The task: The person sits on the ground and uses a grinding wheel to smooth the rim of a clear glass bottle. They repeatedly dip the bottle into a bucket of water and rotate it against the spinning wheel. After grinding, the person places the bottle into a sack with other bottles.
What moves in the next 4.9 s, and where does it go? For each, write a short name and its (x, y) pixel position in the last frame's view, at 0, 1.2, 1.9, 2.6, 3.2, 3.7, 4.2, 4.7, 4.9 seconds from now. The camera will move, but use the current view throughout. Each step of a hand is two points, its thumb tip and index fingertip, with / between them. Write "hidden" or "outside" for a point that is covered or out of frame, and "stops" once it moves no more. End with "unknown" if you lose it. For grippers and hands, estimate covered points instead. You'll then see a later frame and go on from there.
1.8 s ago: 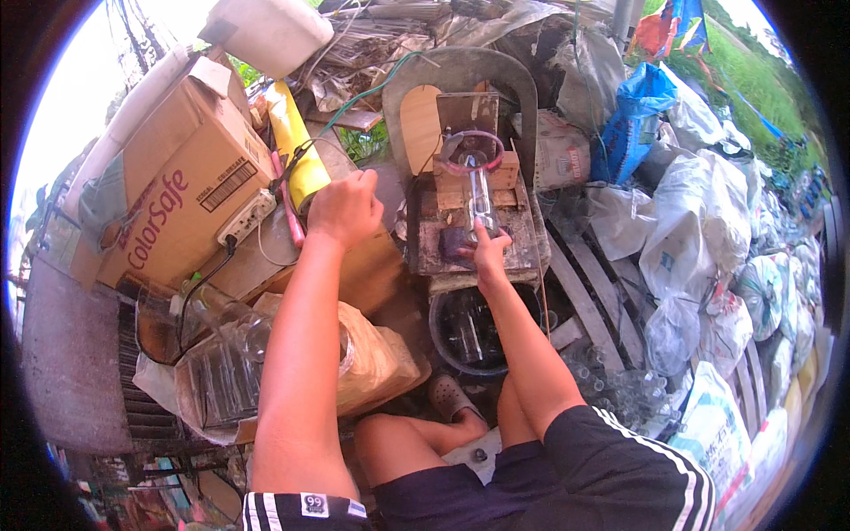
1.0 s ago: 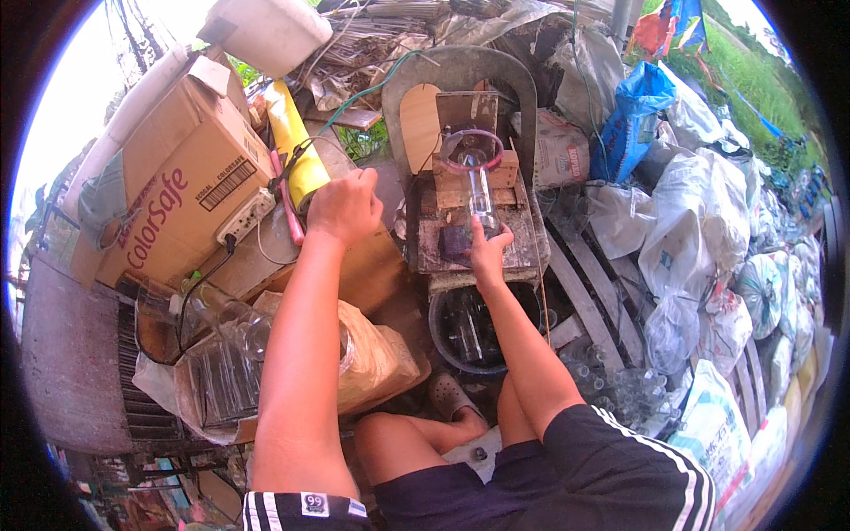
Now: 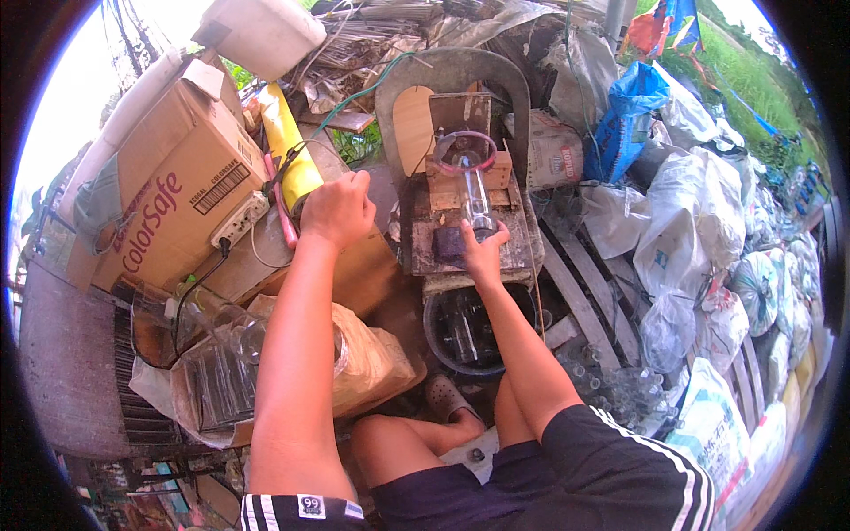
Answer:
right hand: (467, 219)/(496, 223) (473, 217)/(474, 232) (471, 216)/(486, 226) (487, 214)/(484, 228) (475, 219)/(490, 229) (470, 219)/(494, 227) (471, 219)/(492, 227) (473, 218)/(495, 224) (476, 219)/(477, 231)

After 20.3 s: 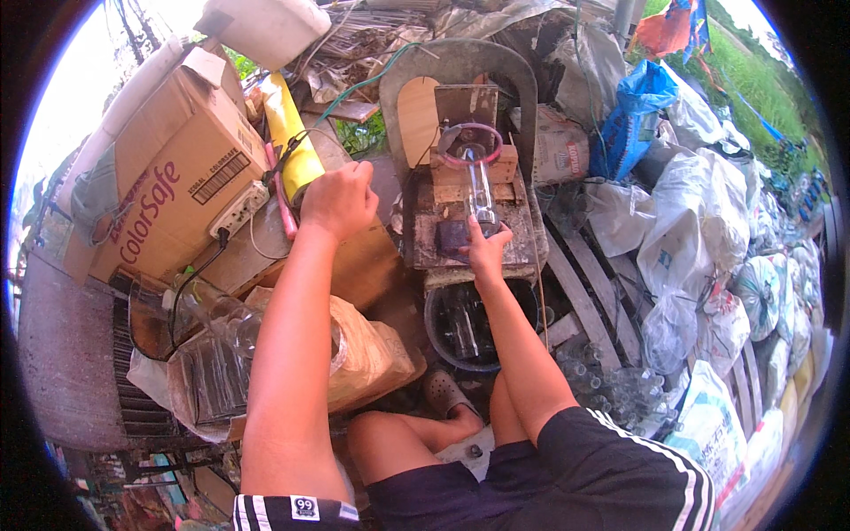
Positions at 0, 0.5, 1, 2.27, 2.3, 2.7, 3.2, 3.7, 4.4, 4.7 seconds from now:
right hand: (475, 212)/(493, 223) (474, 213)/(492, 222) (480, 211)/(496, 221) (495, 212)/(477, 221) (495, 212)/(477, 222) (494, 213)/(475, 220) (496, 213)/(473, 221) (496, 216)/(470, 223) (500, 212)/(475, 220) (480, 210)/(493, 221)

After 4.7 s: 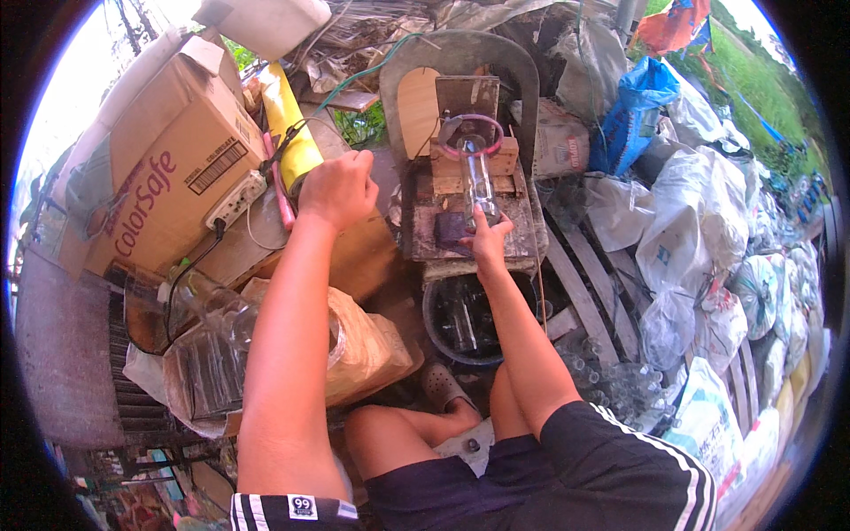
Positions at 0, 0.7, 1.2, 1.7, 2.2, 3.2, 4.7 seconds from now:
right hand: (480, 202)/(492, 213) (490, 206)/(469, 215) (496, 206)/(472, 212) (494, 206)/(467, 215) (489, 205)/(476, 215) (482, 204)/(486, 211) (485, 205)/(493, 216)

